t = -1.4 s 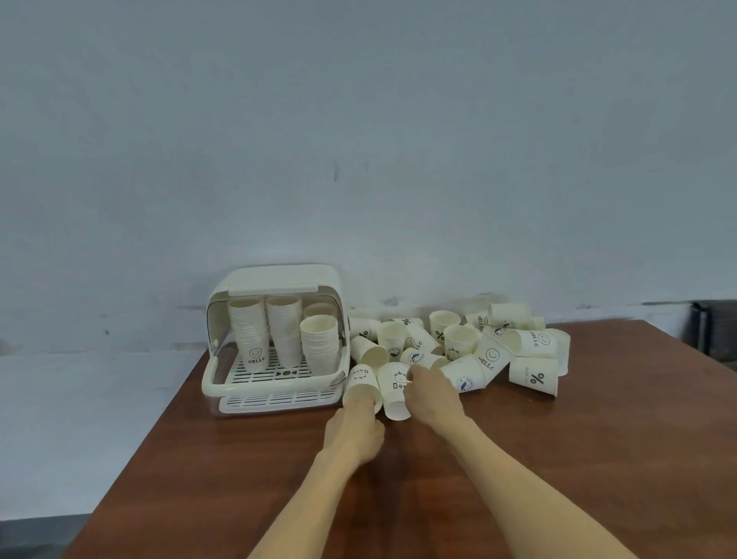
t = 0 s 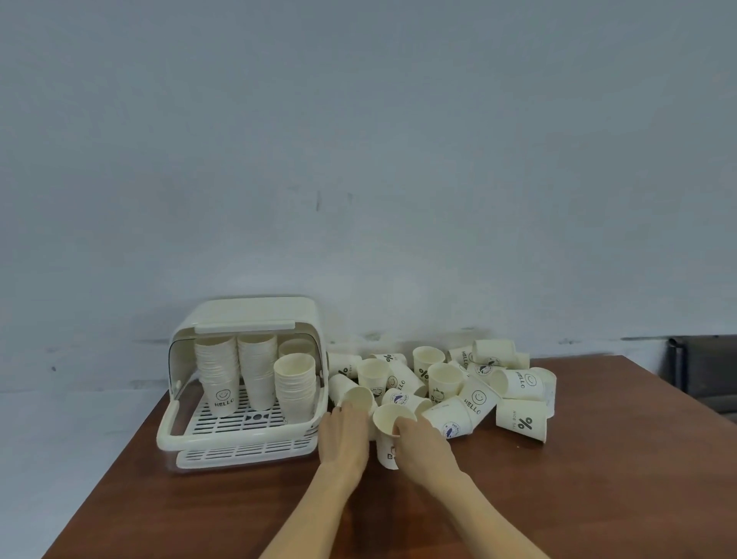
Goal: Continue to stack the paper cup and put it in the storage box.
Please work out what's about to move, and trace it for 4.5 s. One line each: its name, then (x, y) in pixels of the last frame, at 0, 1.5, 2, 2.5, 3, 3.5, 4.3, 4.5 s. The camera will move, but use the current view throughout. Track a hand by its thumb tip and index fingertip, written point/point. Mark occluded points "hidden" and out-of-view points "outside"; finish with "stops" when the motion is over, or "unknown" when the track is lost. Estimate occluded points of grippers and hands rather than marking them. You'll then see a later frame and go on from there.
white paper cup with black print: (359, 409) (245, 373) (196, 388) (194, 421) stops
white paper cup with Beer print: (391, 435) (283, 389) (249, 383) (244, 409) (242, 421) stops
left hand: (350, 420)/(359, 414) (248, 366)/(239, 381) (188, 389)/(187, 400) (182, 417)/(188, 425) (179, 428)/(186, 426) (180, 432)/(183, 417) (318, 410)/(317, 385) (351, 413)/(349, 390)
right hand: (401, 435)/(402, 433) (289, 386)/(293, 390) (257, 388)/(258, 390) (253, 413)/(249, 412) (250, 419)/(248, 419) (254, 429)/(253, 410) (377, 401)/(367, 382) (410, 402)/(400, 386)

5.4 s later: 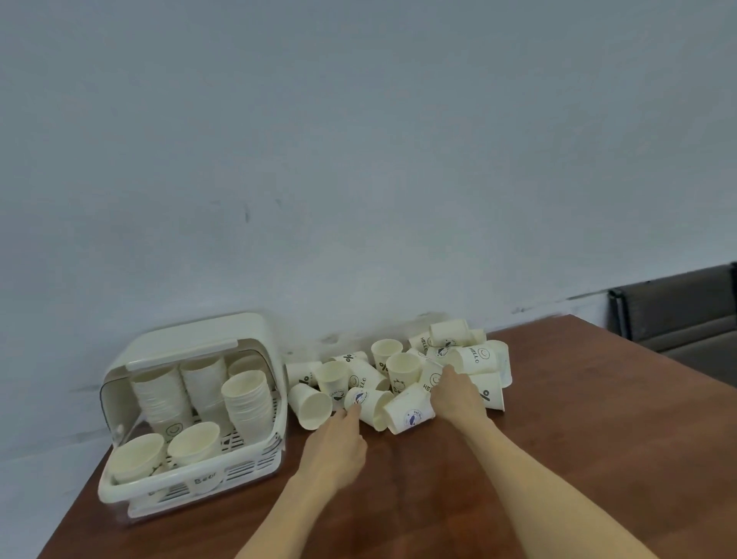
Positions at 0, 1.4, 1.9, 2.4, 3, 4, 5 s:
white paper cup with blue logo: (368, 406) (361, 405) (350, 419) (330, 411) (267, 396) (119, 422) (136, 457)
white paper cup with HELLO smiley: (472, 360) (437, 368) (432, 396) (420, 391) (356, 365) (201, 394) (189, 436)
left hand: (359, 430)/(358, 398) (344, 423)/(351, 412) (341, 434)/(345, 426) (323, 426)/(323, 424) (269, 403)/(257, 411) (103, 450)/(105, 455) (132, 473)/(132, 445)
right hand: (443, 386)/(444, 382) (445, 365)/(445, 372) (436, 427)/(433, 428) (425, 409)/(421, 411) (357, 379)/(358, 382) (199, 407)/(208, 414) (193, 455)/(191, 446)

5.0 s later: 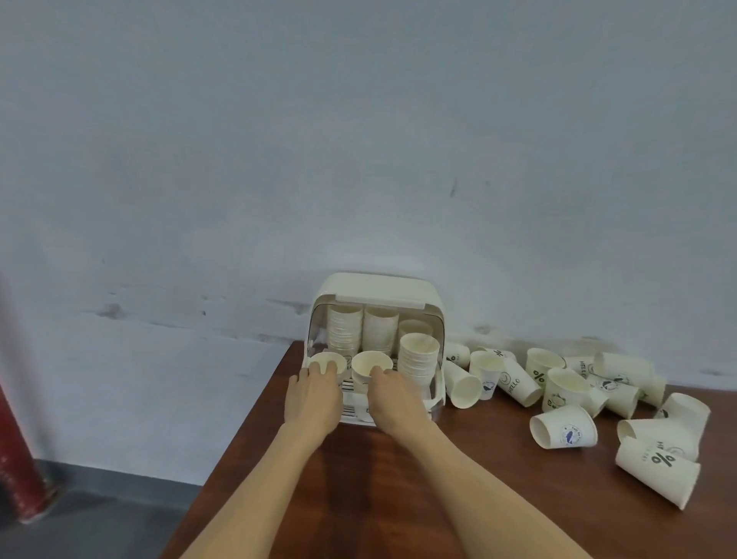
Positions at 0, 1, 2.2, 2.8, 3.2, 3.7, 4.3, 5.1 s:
white paper cup with percent sign: (658, 470) hidden (654, 465) (667, 472) (637, 431) (544, 399) (442, 368) (325, 336)
white paper cup with HELLO smiley: (658, 438) (658, 438) (651, 427) (688, 423) (678, 427) (585, 402) (483, 367) (373, 364)
left hand: (333, 383)/(332, 361) (563, 433)/(556, 419) (688, 497)/(693, 490) (658, 490)/(673, 474) (633, 451)/(646, 434) (527, 421)/(542, 405) (434, 384)/(441, 372) (315, 337)/(322, 330)
right hand: (379, 389)/(376, 380) (655, 435)/(643, 421) (695, 443)/(687, 443) outside/(725, 424) (727, 445)/(713, 435) (626, 418)/(613, 412) (509, 378)/(501, 375) (395, 362)/(385, 364)

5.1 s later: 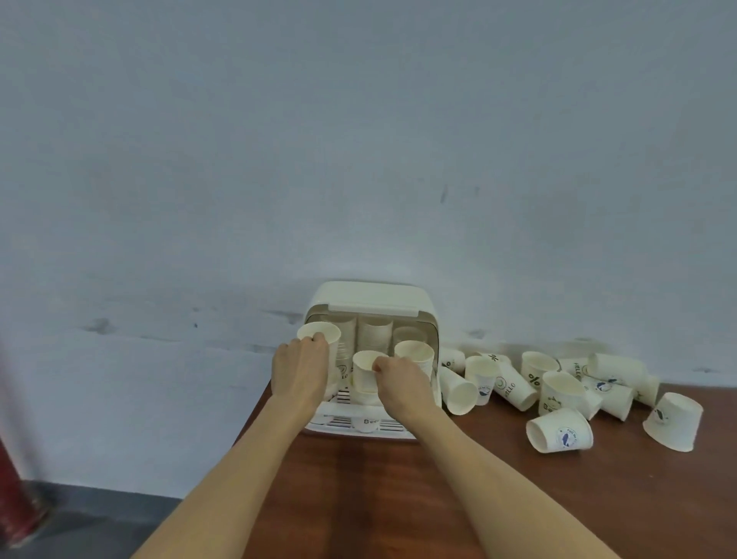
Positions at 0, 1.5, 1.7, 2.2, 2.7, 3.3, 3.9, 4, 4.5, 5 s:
white paper cup with percent sign: (319, 348) (321, 376) (321, 376) (321, 376) (321, 376) (321, 376) (321, 376) (321, 376) hidden hidden
white paper cup: (457, 391) (457, 391) (457, 391) (457, 391) (456, 388) (471, 395) (459, 346) (448, 336) (350, 328) (320, 341)
white paper cup with blue logo: (480, 379) (480, 379) (480, 379) (480, 379) (484, 379) (505, 385) (511, 359) (505, 351) (428, 329) (384, 344)
left hand: (308, 350)/(315, 343) (390, 394)/(389, 376) (436, 406)/(433, 396) (455, 410)/(457, 406) (454, 389)/(459, 382) (452, 394)/(461, 379) (444, 349)/(451, 339) (435, 341)/(441, 330) (335, 331)/(344, 324) (308, 344)/(313, 345)
right hand: (390, 372)/(380, 374) (449, 390)/(438, 386) (484, 398)/(474, 392) (490, 390)/(487, 377) (493, 389)/(489, 385) (513, 397)/(511, 391) (528, 374)/(520, 368) (520, 364)/(515, 360) (437, 335)/(441, 333) (391, 350)/(395, 350)

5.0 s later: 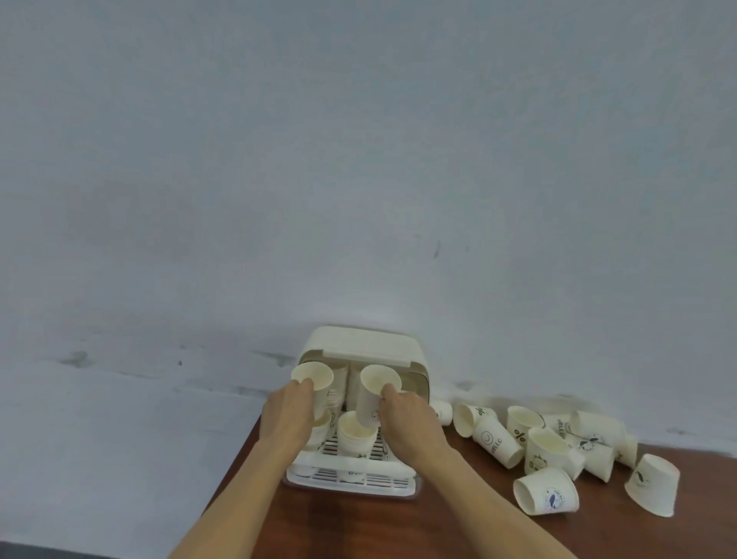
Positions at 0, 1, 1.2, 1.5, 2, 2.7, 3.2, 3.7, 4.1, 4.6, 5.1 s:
white paper cup: (313, 387) (314, 420) stops
white paper cup with blue logo: (377, 394) (356, 426) stops
white paper cup with percent sign: (523, 423) (523, 423) (523, 423) (523, 423) (523, 423) (523, 423) (523, 423) (526, 423) (527, 417) (517, 409) (483, 402)
white paper cup with Beer print: (545, 451) (545, 451) (545, 451) (545, 451) (545, 451) (545, 451) (540, 446) (564, 444) (567, 440) (561, 424) (528, 409)
left hand: (302, 391)/(307, 392) (293, 453)/(297, 401) (293, 453)/(296, 402) (301, 453)/(296, 401) (384, 470)/(385, 431) (517, 491)/(518, 466) (536, 452)/(534, 446) (526, 430)/(528, 428) (521, 421)/(524, 420) (513, 404)/(514, 410) (482, 391)/(476, 397)
right hand: (385, 401)/(388, 401) (369, 441)/(361, 432) (365, 447)/(358, 438) (364, 448)/(361, 424) (428, 454)/(421, 436) (563, 464)/(555, 455) (561, 458)/(558, 459) (584, 451)/(583, 458) (587, 447)/(587, 453) (581, 432)/(583, 439) (551, 416)/(551, 423)

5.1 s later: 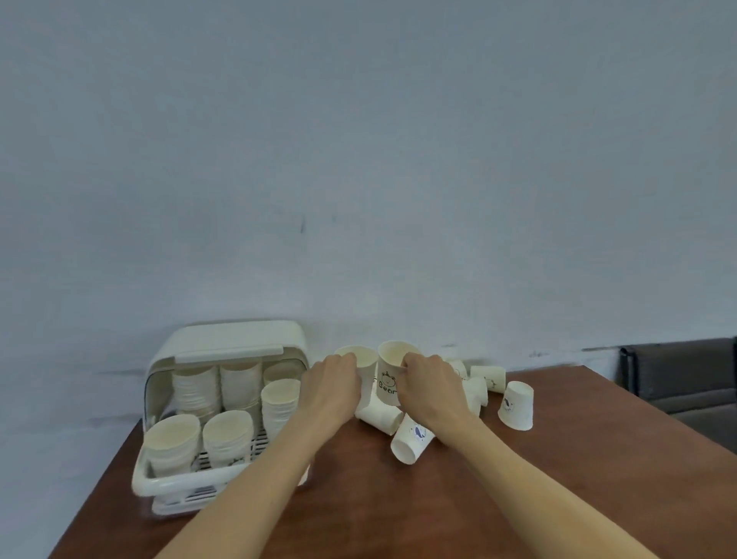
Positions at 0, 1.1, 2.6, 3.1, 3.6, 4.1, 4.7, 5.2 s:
white paper cup with percent sign: (358, 372) (169, 397) (172, 434) (174, 437) (174, 437) (174, 437) hidden hidden
white paper cup with Beer print: (396, 370) (236, 389) (227, 426) stops
white paper cup with blue logo: (412, 438) (412, 438) (412, 438) (412, 438) (412, 438) (412, 438) (417, 449) (432, 442)
left hand: (350, 363)/(348, 370) (146, 410)/(152, 414) (174, 448)/(183, 423) (284, 437)/(289, 417) (396, 436)/(401, 417) (401, 415)/(403, 401) (418, 426)/(421, 407) (425, 434)/(435, 416)
right hand: (413, 372)/(414, 380) (246, 392)/(251, 399) (236, 443)/(227, 420) (334, 421)/(329, 397) (435, 421)/(430, 402) (441, 403)/(430, 395) (446, 417)/(437, 410) (462, 420)/(453, 410)

